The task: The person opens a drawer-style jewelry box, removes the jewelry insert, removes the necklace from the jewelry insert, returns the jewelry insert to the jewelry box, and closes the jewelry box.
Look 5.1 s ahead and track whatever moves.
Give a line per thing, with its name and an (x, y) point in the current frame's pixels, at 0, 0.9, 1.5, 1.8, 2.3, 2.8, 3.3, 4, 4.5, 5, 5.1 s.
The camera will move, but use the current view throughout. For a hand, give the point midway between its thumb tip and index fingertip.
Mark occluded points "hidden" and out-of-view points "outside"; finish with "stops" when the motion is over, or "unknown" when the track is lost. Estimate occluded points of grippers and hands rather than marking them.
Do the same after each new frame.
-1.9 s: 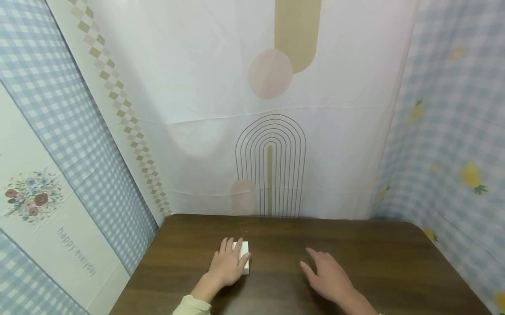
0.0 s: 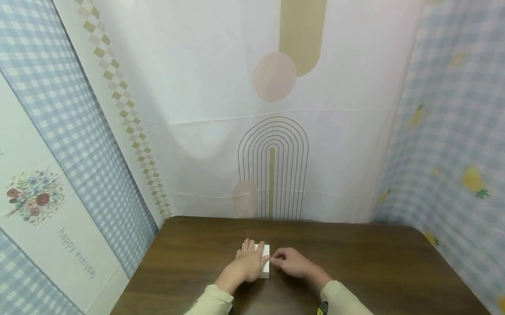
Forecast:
right hand: (273, 261) (275, 263) (280, 264) (285, 265) (293, 266) (293, 264) (290, 255) (283, 258) stops

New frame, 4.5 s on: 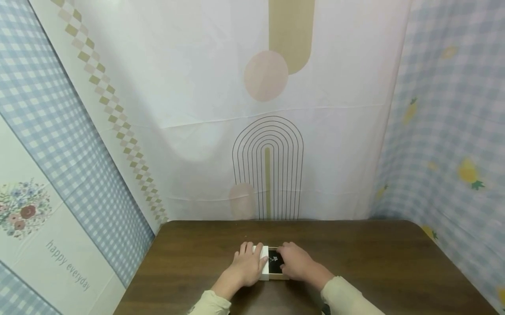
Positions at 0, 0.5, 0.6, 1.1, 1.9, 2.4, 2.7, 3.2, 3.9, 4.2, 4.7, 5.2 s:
white drawer-style jewelry box: (267, 263) (266, 264) (266, 263) (269, 265) (265, 270) (265, 268) (267, 269) (269, 270) (276, 275) stops
black square jewelry insert: (275, 262) (276, 261) (276, 261) (279, 260) (283, 250) (284, 234) (284, 225) (289, 219) (294, 218) (297, 222) (296, 225) (292, 232)
silver pendant necklace: (275, 258) (273, 258) (273, 257) (271, 257) (271, 246) (272, 227) (271, 218) (276, 211) (284, 208) (293, 217) (291, 220) (289, 227)
left hand: (266, 250) (266, 249) (266, 250) (267, 250) (266, 249) (266, 249) (265, 250) (266, 250) (264, 243) (270, 244) (279, 245) (288, 239)
right hand: (283, 259) (281, 260) (281, 258) (281, 252) (290, 241) (292, 226) (292, 218) (297, 212) (303, 214) (306, 218) (305, 223) (301, 229)

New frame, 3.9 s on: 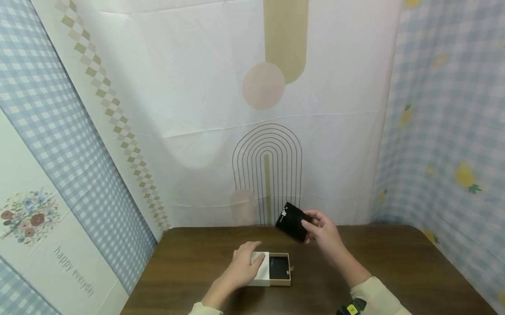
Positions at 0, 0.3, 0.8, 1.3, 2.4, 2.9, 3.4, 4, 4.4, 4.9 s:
black square jewelry insert: (294, 222) (296, 226) (295, 229) (291, 235) (281, 238) (282, 240) (282, 242) (291, 258) (293, 268) (289, 274)
silver pendant necklace: (284, 213) (293, 221) (291, 225) (288, 231) (280, 236) (281, 239) (284, 243) (289, 243) (290, 243) (294, 240)
left hand: (265, 248) (270, 249) (279, 249) (288, 243) (277, 247) (279, 249) (283, 251) (284, 261) (283, 271) (276, 274)
right hand: (303, 218) (306, 222) (305, 227) (300, 234) (306, 235) (294, 239) (289, 246) (298, 240) (300, 236) (310, 226)

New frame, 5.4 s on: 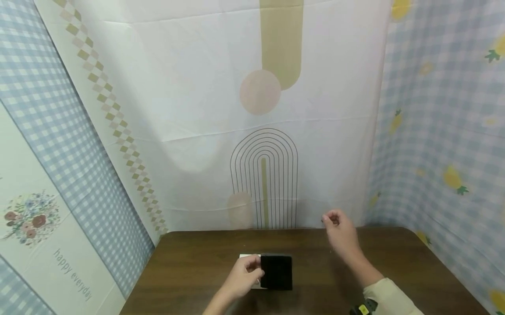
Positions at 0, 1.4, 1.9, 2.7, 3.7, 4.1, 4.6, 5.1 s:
black square jewelry insert: (276, 272) (258, 255) (257, 255) (260, 254) (263, 255) (267, 255) (270, 257) (275, 252)
silver pendant necklace: (323, 226) (334, 263) stops
left hand: (266, 272) (251, 263) (251, 262) (254, 262) (256, 262) (260, 264) (263, 266) (272, 260)
right hand: (326, 217) (351, 227) (342, 245) (340, 265) (336, 260) (318, 245) (309, 249) (303, 247)

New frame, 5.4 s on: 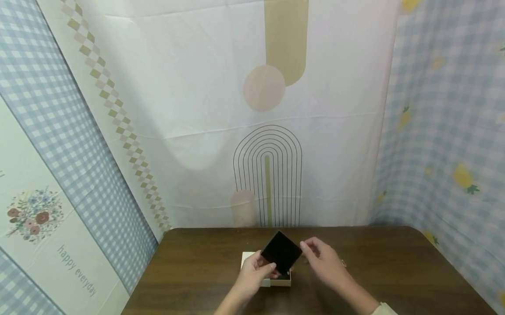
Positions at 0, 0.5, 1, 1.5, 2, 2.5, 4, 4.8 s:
black square jewelry insert: (281, 252) (285, 252) (294, 251) (308, 255) (305, 258) (304, 259) (279, 266) (277, 267)
left hand: (279, 259) (284, 260) (270, 262) (252, 259) (261, 262) (264, 271) unknown
right hand: (301, 244) (301, 246) (308, 244) (321, 247) (319, 249) (317, 250) (281, 251) (279, 260)

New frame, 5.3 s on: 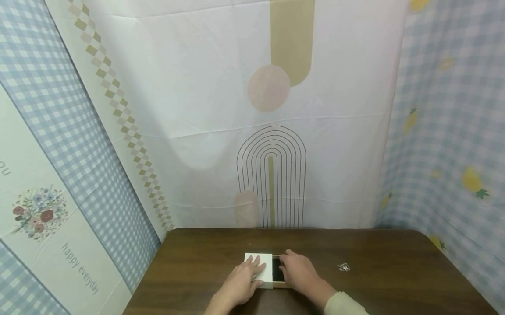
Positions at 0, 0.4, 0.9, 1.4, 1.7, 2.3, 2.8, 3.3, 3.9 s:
right hand: (282, 267) (281, 273) (280, 273) (290, 263) (293, 266) (292, 269) stops

